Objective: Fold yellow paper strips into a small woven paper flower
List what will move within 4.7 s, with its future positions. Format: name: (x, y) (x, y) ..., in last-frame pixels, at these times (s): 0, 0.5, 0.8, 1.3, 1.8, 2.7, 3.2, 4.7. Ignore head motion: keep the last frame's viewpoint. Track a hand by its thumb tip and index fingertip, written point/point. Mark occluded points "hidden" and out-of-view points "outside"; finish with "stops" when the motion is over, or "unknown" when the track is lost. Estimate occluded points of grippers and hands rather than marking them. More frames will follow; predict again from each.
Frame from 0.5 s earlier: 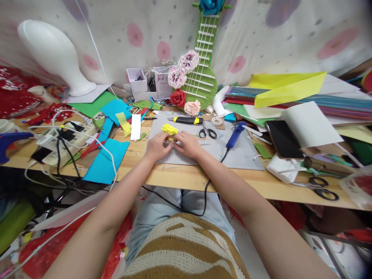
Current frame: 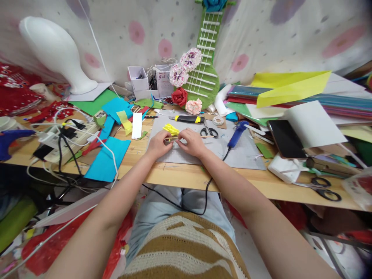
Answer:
left hand: (172, 142)/(171, 140) (171, 141)/(172, 138) (169, 141)/(170, 132) (167, 139)/(165, 130) (166, 139)/(165, 129) (167, 138)/(169, 137) (169, 139)/(171, 134) (169, 139)/(168, 139)
right hand: (176, 141)/(178, 141) (172, 143)/(179, 140) (171, 141)/(179, 139) (171, 140)/(179, 138) (169, 139)/(176, 138) (170, 138)/(173, 140) (173, 138)/(173, 141) (169, 139)/(173, 140)

